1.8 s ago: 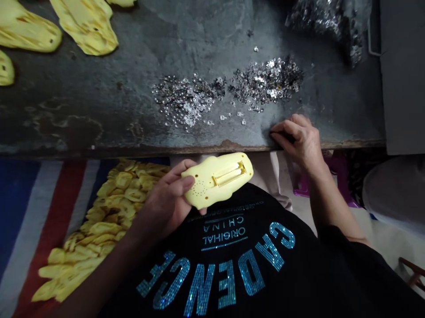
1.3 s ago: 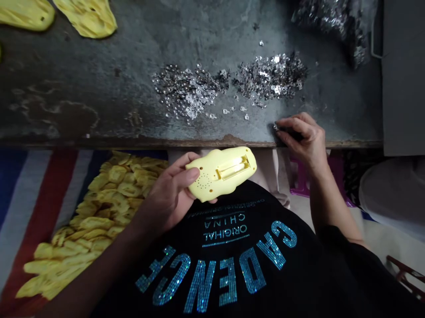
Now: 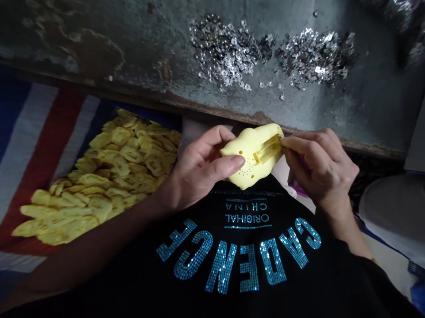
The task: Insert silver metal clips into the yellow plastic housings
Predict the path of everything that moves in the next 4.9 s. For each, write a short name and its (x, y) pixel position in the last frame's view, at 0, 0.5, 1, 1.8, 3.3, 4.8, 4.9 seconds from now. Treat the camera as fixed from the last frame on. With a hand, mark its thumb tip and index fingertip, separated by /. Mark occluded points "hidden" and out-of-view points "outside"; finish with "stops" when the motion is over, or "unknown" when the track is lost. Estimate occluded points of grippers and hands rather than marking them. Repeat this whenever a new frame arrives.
yellow plastic housing: (252, 155) (252, 154) (256, 154) (263, 157) (260, 159) stops
silver metal clip: (280, 140) (282, 139) (286, 138) (295, 144) (288, 143) (285, 149) (283, 148)
left hand: (249, 159)/(236, 152) (249, 154)/(232, 148) (252, 168)/(236, 158) (260, 176)/(244, 165) (252, 169)/(240, 159) stops
right hand: (286, 151)/(273, 147) (293, 153)/(277, 138) (289, 145)/(283, 143) (294, 149)/(305, 156) (292, 147)/(285, 147) (292, 157)/(280, 153) (289, 158)/(279, 153)

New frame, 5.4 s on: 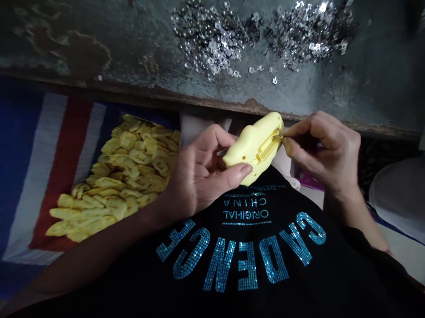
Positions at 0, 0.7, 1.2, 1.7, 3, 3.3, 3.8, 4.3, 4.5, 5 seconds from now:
yellow plastic housing: (255, 148) (258, 148) (255, 152) (256, 150) (256, 151) (259, 151) (274, 171) (286, 188) (284, 189) (245, 126)
left hand: (255, 171)/(237, 158) (257, 176)/(246, 167) (251, 164)/(233, 157) (255, 166)/(234, 156) (253, 163)/(235, 156) (258, 168)/(241, 159) (261, 222)/(268, 177) (272, 244)/(299, 159) (269, 243)/(300, 164) (244, 126)/(237, 127)
right hand: (285, 139)/(286, 144) (281, 145)/(287, 147) (284, 143)/(296, 147) (281, 145)/(295, 147) (292, 137)/(288, 134) (281, 145)/(282, 125) (279, 155)/(284, 136) (292, 169)/(317, 149) (293, 171)/(317, 149) (268, 165)/(274, 137)

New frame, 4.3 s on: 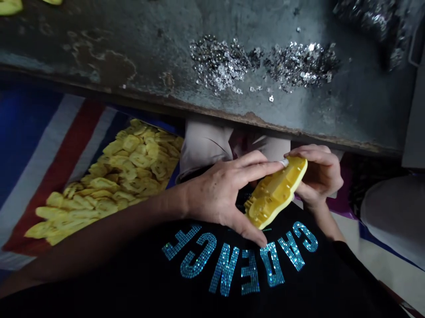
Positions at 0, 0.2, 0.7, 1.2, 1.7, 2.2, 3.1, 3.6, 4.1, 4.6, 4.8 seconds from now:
yellow plastic housing: (276, 191) (274, 191) (243, 134) (236, 148) (220, 146) (233, 152) (239, 163) (244, 161) (259, 159) (253, 147) (242, 133)
silver metal clip: hidden hidden hidden hidden (269, 101) (251, 137) (246, 149) (251, 153) hidden hidden hidden
left hand: (261, 246)/(289, 166) (258, 244)/(289, 169) (240, 132)/(235, 134) (233, 146)/(229, 129) (221, 134)/(213, 136) (235, 133)/(225, 142) (241, 142)/(232, 151) (248, 148)/(238, 153) (261, 181)/(263, 159) (253, 162)/(250, 162) (236, 139)/(230, 142)
right hand: (283, 175)/(302, 156) (283, 176)/(302, 155) (261, 170)/(268, 145) (255, 145)/(257, 139) (269, 100)/(274, 108) (243, 133)/(258, 142) (247, 147)/(253, 155) (248, 158)/(245, 132) (261, 161)/(268, 130) (261, 144)/(262, 111) (270, 97)/(268, 80)

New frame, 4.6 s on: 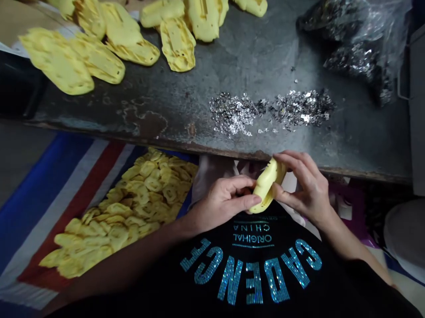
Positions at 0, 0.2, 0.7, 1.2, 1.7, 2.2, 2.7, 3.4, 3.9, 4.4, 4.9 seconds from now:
yellow plastic housing: (266, 185) (255, 173) (239, 170) (247, 177) (251, 192) (254, 194) (254, 193) (257, 194) stops
silver metal clip: hidden hidden (273, 118) (264, 162) (262, 180) (263, 182) (266, 181) (270, 182) (269, 181) (272, 179) (268, 179)
left hand: (266, 200)/(263, 198) (251, 181)/(244, 180) (233, 170)/(226, 170) (240, 178)/(233, 177) (249, 191)/(238, 188) (251, 188)/(242, 187) (251, 186)/(243, 184) (254, 190)/(243, 188) (260, 198)/(245, 191) (263, 202)/(247, 193) (255, 190)/(243, 188)
right hand: (272, 182)/(272, 157) (277, 138)/(275, 125) (272, 124)/(268, 118) (264, 165)/(263, 162) (268, 186)/(259, 188) (270, 189)/(260, 188) (278, 186)/(262, 187) (276, 185)/(273, 185) (271, 184)/(277, 186) (276, 181)/(276, 179) (275, 181)/(272, 181)

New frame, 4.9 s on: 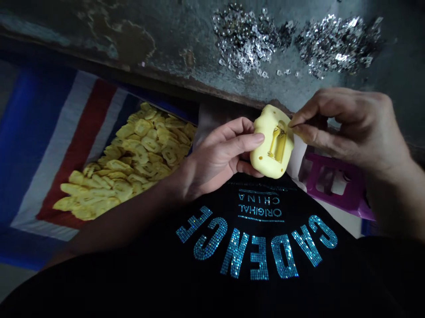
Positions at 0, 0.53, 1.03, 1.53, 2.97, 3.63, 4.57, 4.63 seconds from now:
yellow plastic housing: (272, 141) (278, 140) (286, 133) (321, 156) (158, 137) hidden hidden hidden
yellow plastic housing: outside outside outside outside outside outside (249, 126) (250, 126)
left hand: (271, 137)/(253, 138) (278, 144)/(257, 139) (290, 154)/(275, 145) (301, 186)/(312, 149) (152, 151)/(153, 143) (161, 106)/(147, 73) (246, 126)/(235, 113) (248, 126)/(236, 113)
right hand: (293, 131)/(291, 131) (298, 138)/(296, 122) (282, 139)/(289, 104) (315, 169)/(362, 132) (275, 5)/outside outside (311, 86)/(305, 86) (312, 88)/(305, 92)

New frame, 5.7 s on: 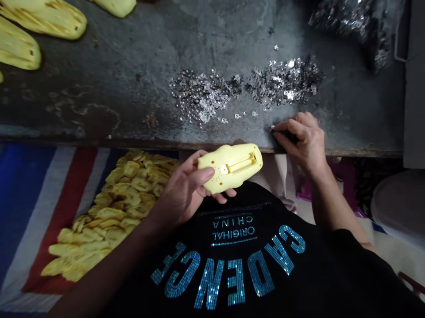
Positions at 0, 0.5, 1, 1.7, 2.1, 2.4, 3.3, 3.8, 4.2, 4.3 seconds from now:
yellow plastic housing: (230, 167) (224, 170) (214, 183) (211, 183) (208, 186) (212, 186) (237, 191) (272, 224) (277, 221) (275, 221)
silver metal clip: (273, 128) (262, 151) (257, 153) (257, 158) (256, 157) (258, 157) hidden hidden hidden hidden
left hand: (222, 170)/(216, 160) (225, 170)/(217, 165) (228, 179)/(219, 169) (226, 178)/(218, 169) (226, 184)/(218, 171) (229, 187)/(219, 175) (245, 212)/(233, 197) (263, 266)/(275, 184) (266, 262)/(295, 188) (262, 263)/(293, 181)
right hand: (274, 130)/(273, 132) (268, 153)/(262, 155) (264, 158)/(257, 160) (265, 161)/(255, 160) (266, 164)/(255, 161) (270, 160)/(257, 159) (261, 168)/(262, 153) (281, 190)/(285, 172) (289, 192)/(293, 172) (288, 191)/(291, 171)

